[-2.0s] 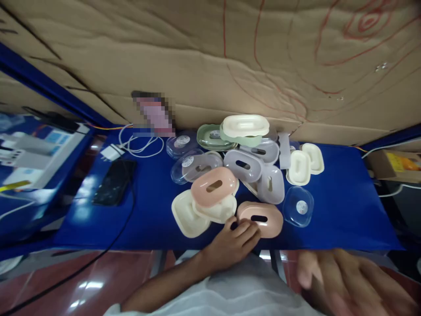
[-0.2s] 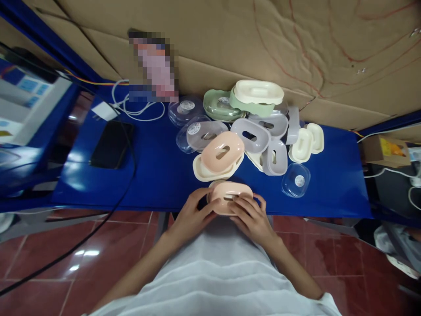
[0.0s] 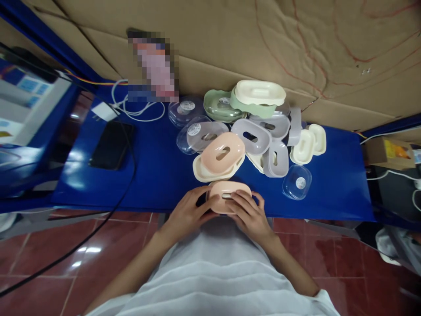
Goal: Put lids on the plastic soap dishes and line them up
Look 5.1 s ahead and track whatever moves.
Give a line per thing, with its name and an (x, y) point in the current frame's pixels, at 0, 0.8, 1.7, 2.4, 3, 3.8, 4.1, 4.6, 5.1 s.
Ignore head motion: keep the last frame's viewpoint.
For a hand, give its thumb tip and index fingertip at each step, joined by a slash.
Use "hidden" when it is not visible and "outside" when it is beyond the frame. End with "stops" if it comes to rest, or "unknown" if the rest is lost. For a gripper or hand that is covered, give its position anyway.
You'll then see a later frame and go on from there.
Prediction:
pink slotted soap dish: (228, 196) (244, 193) (244, 195) (245, 194) (317, 191) (319, 186) stops
pink slotted soap dish: (223, 154) (223, 154) (223, 154) (223, 154) (193, 165) (195, 155) stops
lavender slotted soap dish: (251, 136) (251, 136) (251, 136) (251, 136) (251, 136) (249, 145) (248, 160) (228, 181) (233, 177)
cream soap dish base: (208, 170) (208, 169) (195, 177) (195, 177) (190, 179) (175, 175) stops
cream soap dish base: hidden hidden (234, 160) (234, 160) (234, 160) (226, 174) (225, 183) hidden hidden
clear plastic lid with sticker: (297, 183) (297, 183) (251, 199) (247, 195) (319, 191) (323, 186) stops
left hand: (215, 210)/(218, 197) (202, 187)/(207, 176) (233, 208)/(236, 191) (232, 205)/(239, 193) (193, 191)/(193, 187) (215, 198)/(219, 189) (213, 196)/(218, 192) (214, 197)/(224, 185) (218, 194)/(225, 187)
right hand: (231, 212)/(226, 204) (245, 210)/(242, 200) (257, 221)/(254, 205) (246, 214)/(241, 205) (309, 202)/(323, 192) (249, 168)/(245, 154) (256, 183)/(248, 171) (243, 200)/(231, 193) (248, 192)/(237, 185)

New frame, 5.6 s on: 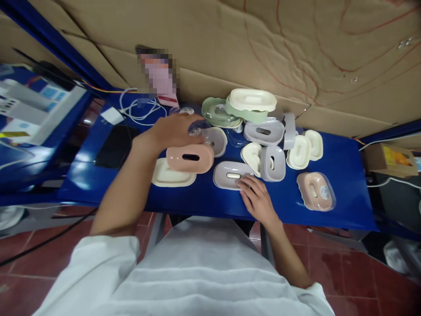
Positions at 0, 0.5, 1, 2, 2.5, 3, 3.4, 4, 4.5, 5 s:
lavender slotted soap dish: (233, 176) (231, 173) (232, 172) (230, 168) (230, 171) (241, 180) (354, 187) (341, 184) stops
lavender slotted soap dish: (273, 163) (273, 163) (273, 163) (273, 163) (273, 163) (273, 163) (273, 163) (273, 163) (242, 165) (227, 166)
cream soap dish base: (252, 158) (252, 158) (252, 158) (252, 158) (252, 158) (252, 158) (252, 158) (252, 158) (224, 173) hidden
clear plastic lid with sticker: (196, 131) (202, 132) (204, 116) (232, 167) (231, 171) (242, 180) (356, 186) (343, 184) stops
left hand: (205, 135)/(197, 118) (209, 139)/(206, 123) (194, 122)/(207, 108) (225, 183)/(226, 163) (223, 185)/(223, 171) (224, 192)/(225, 170) (225, 195)/(234, 186) (241, 185)/(253, 172) (220, 185)/(230, 173) (217, 182)/(224, 174)
right hand: (243, 192)/(235, 182) (222, 199)/(215, 186) (196, 188)/(188, 173) (238, 186)/(233, 169) (234, 188)/(232, 169) (245, 196)/(245, 182) (339, 190)/(370, 190) (290, 193)/(294, 182) (251, 187)/(238, 176) (235, 186)/(222, 178)

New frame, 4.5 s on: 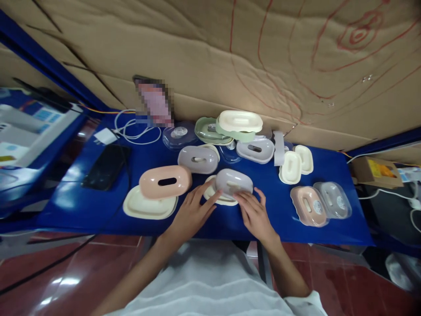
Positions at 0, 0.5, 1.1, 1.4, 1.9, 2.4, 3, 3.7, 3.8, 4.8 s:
pink slotted soap dish: (166, 182) (166, 182) (166, 182) (166, 182) (166, 182) (166, 182) (167, 190) (170, 187) (169, 187) (207, 198)
lavender slotted soap dish: (234, 184) (221, 186) (223, 196) (224, 195) (225, 195) (229, 196) (335, 163) (329, 164) stops
cream soap dish base: (149, 205) (149, 205) (149, 205) (149, 205) (149, 205) (149, 205) (173, 213) (208, 200) (208, 200) hidden
clear plastic lid with sticker: (230, 153) (230, 153) (238, 164) (243, 177) (226, 194) (229, 195) (336, 162) (331, 163) stops
left hand: (213, 204)/(223, 192) (211, 201)/(218, 193) (212, 207)/(218, 201) (214, 208)/(218, 194) (216, 209)/(215, 188) (212, 214)/(216, 196) (193, 227)/(201, 221) (174, 208)/(183, 199) (171, 208)/(181, 199) (202, 215)/(208, 204)
right hand: (245, 206)/(231, 195) (229, 205)/(215, 198) (235, 179)/(237, 169) (248, 194)/(246, 180) (231, 214)/(222, 202) (234, 209)/(230, 190) (328, 170)/(350, 163) (218, 223)/(212, 210) (218, 222)/(211, 210) (249, 178)/(250, 162)

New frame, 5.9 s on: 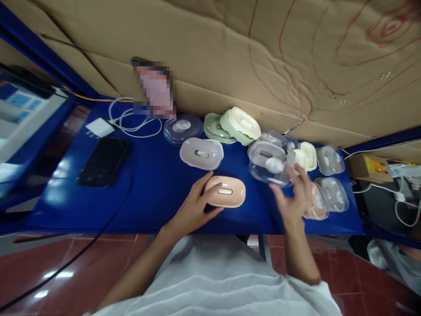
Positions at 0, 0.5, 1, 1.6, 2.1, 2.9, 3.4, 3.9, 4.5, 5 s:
pink slotted soap dish: (225, 191) (226, 193) (225, 195) (161, 189) (149, 184) stops
lavender slotted soap dish: (266, 156) (266, 156) (266, 156) (249, 178) (248, 188) (262, 183) (248, 190) (222, 194) stops
lavender slotted soap dish: (201, 154) (201, 154) (201, 154) (201, 154) (201, 154) (209, 169) (210, 164) stops
cream soap dish base: (217, 146) (217, 146) (217, 146) (217, 146) (218, 149) (222, 192) (218, 196) hidden hidden hidden
clear plastic lid with sticker: (271, 166) (227, 192) (224, 194) (158, 188) (147, 183) stops
left hand: (219, 205)/(222, 185) (220, 207)/(220, 183) (219, 210)/(217, 185) (168, 208)/(147, 189) (205, 175)/(213, 164) (216, 183)/(219, 174) (209, 212)/(214, 204) (209, 211)/(217, 204) (211, 210)/(219, 205) (212, 208)/(221, 203)
right hand: (269, 183)/(286, 168) (230, 207)/(233, 190) (229, 208)/(229, 192) (246, 200)/(245, 186) (251, 205)/(246, 197) (234, 216)/(228, 205) (256, 209)/(251, 200) (239, 208)/(226, 203) (274, 143)/(276, 132) (280, 140)/(280, 133)

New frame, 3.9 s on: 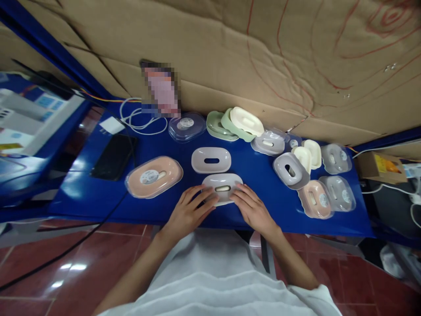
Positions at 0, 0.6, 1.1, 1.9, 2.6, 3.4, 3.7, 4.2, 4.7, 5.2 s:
lavender slotted soap dish: (222, 189) (222, 189) (224, 187) (223, 186) (222, 187) (209, 189) (209, 152) stops
lavender slotted soap dish: (211, 160) (211, 160) (211, 160) (211, 160) (211, 160) (240, 169) (236, 187) (211, 196) (213, 187) (214, 188)
lavender slotted soap dish: (291, 171) (291, 171) (291, 171) (291, 171) (291, 171) (291, 171) (291, 171) (261, 171) (265, 166) (265, 166)
cream soap dish base: (301, 159) (301, 159) (301, 159) (301, 159) (301, 159) (301, 159) (301, 159) (301, 159) (283, 164) (234, 194)
clear plastic lid with sticker: (293, 142) (291, 140) (289, 138) (252, 179) (223, 186) (210, 188) (211, 150) stops
left hand: (209, 205)/(217, 199) (212, 205)/(220, 199) (213, 202)/(221, 198) (213, 202)/(213, 181) (212, 202)/(216, 185) (202, 205)/(202, 191) (221, 187)/(227, 171) (212, 214)/(222, 208) (208, 206)/(212, 201) (212, 206)/(217, 200)
right hand: (239, 204)/(226, 198) (275, 139)/(278, 129) (281, 137)/(282, 130) (262, 195)/(266, 182) (234, 203)/(229, 192) (246, 188)/(239, 175) (266, 202)/(260, 187) (265, 179)/(259, 169) (276, 183)/(273, 176) (247, 198)/(243, 186)

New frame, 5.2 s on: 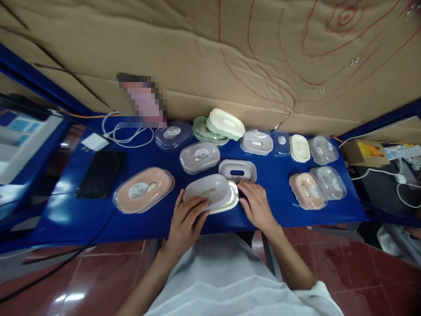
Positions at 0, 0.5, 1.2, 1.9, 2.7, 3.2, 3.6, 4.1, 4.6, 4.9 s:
lavender slotted soap dish: (207, 193) (228, 195) (224, 195) (220, 191) (213, 198) (171, 196) (166, 191) stops
lavender slotted soap dish: (237, 172) (237, 172) (237, 172) (237, 172) (237, 172) (254, 177) (223, 193) (212, 201) (220, 191) (214, 187)
lavender slotted soap dish: (257, 143) (257, 143) (257, 143) (257, 143) (257, 143) (257, 143) (257, 143) (254, 156) (258, 153) (259, 145)
cream soap dish base: (227, 197) (248, 196) hidden hidden hidden hidden hidden hidden hidden hidden
cream soap dish base: hidden hidden hidden hidden hidden hidden hidden hidden (248, 171) (241, 178)
clear plastic lid with sticker: (261, 137) (261, 137) (261, 137) (256, 159) (211, 197) (168, 196) (163, 191) stops
left hand: (207, 211)/(211, 205) (224, 212)/(231, 208) (218, 212)/(225, 205) (217, 204)/(212, 183) (208, 214)/(201, 190) (175, 212)/(152, 197) (225, 212)/(228, 198) (204, 217)/(214, 207) (211, 209)/(221, 200) (208, 206)/(215, 193)
right hand: (242, 199)/(236, 188) (259, 192)/(255, 180) (254, 185)/(249, 172) (265, 169)/(265, 156) (233, 206)/(225, 192) (244, 186)/(243, 184) (244, 190)/(241, 191) (253, 162)/(250, 158) (265, 168)/(260, 160) (244, 190)/(237, 184)

